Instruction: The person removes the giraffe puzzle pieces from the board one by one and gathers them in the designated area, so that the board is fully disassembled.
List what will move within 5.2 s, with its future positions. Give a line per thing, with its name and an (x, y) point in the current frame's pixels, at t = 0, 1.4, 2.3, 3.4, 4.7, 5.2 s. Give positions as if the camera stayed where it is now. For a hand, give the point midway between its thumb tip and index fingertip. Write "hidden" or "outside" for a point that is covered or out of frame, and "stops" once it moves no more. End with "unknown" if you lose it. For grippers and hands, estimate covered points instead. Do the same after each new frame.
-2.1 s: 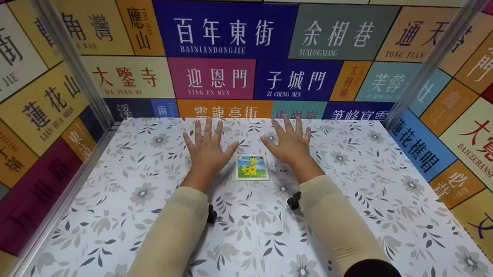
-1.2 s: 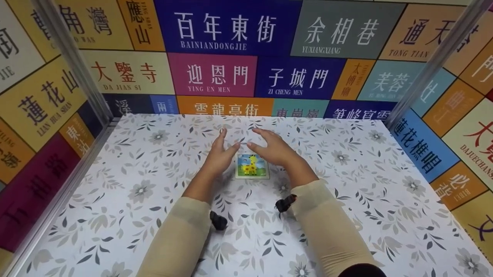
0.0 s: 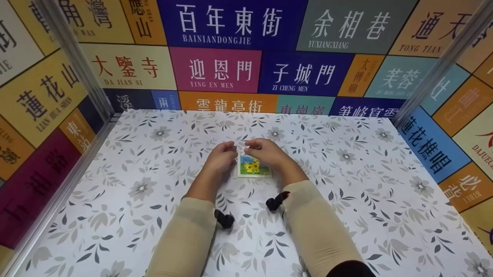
blue sky corner puzzle piece: (245, 158) (245, 158) (245, 155) (266, 149) (277, 151) (278, 151)
left hand: (241, 145) (244, 155) stops
right hand: (250, 143) (249, 156) (252, 147) (275, 137) (288, 140) (287, 139)

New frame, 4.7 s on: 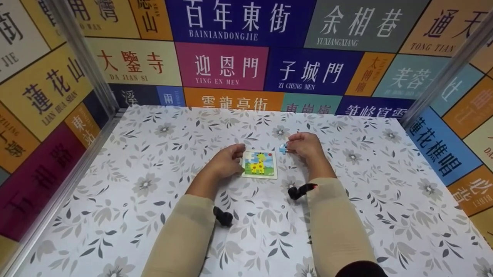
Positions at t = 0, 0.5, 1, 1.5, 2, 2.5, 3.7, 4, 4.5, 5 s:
giraffe head puzzle piece: (260, 157) (260, 157) (260, 157) (260, 157) hidden hidden (264, 152) (279, 148) (295, 148) (297, 149)
right hand: (293, 139) (292, 138) (277, 135) (264, 139) (260, 150) (258, 156) (270, 139) (285, 136) (300, 136) (303, 138)

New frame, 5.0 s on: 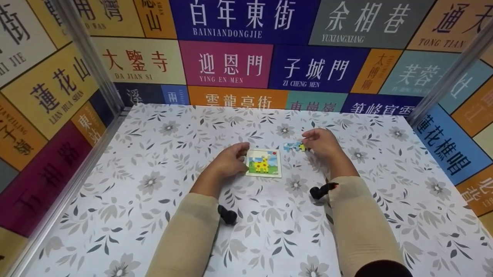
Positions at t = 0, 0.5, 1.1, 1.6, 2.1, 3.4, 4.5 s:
right hand: (308, 136) (308, 136) (292, 135) (274, 137) (274, 148) (274, 154) (274, 149)

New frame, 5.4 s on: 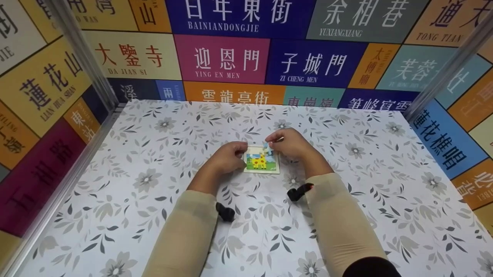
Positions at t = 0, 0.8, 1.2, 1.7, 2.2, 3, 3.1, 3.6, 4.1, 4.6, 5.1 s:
sky puzzle piece with red mark: (268, 146) (296, 132) (311, 133) (313, 142) stops
right hand: (273, 140) (303, 123) (316, 129) (318, 135) (317, 133) (271, 130) (266, 130) (255, 138) (257, 149) (258, 154) (257, 155)

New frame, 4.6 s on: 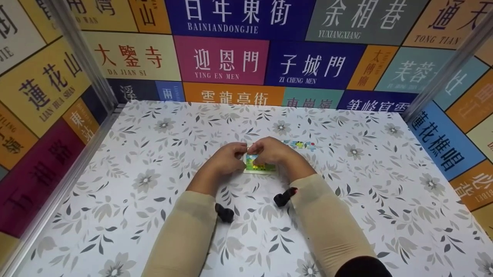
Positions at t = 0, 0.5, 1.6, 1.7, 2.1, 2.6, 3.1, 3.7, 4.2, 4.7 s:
blue and green edge puzzle piece: (250, 158) (250, 158) (251, 159) (250, 159) (251, 157) (254, 156) (268, 149) (286, 152) stops
right hand: (257, 155) (256, 155) (257, 156) (257, 156) (257, 153) (261, 149) (276, 140) (294, 143) stops

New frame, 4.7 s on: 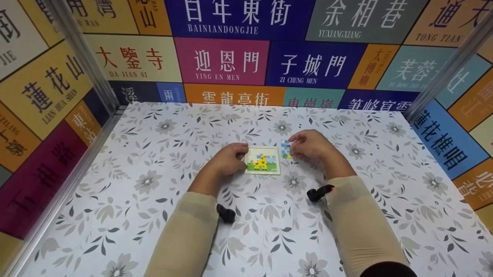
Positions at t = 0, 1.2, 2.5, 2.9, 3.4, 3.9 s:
yellow giraffe body puzzle piece: (262, 161) (262, 161) (261, 157) (262, 157) (272, 151) (300, 152)
right hand: (295, 143) (266, 147) (265, 154) (267, 149) (279, 139) (307, 139)

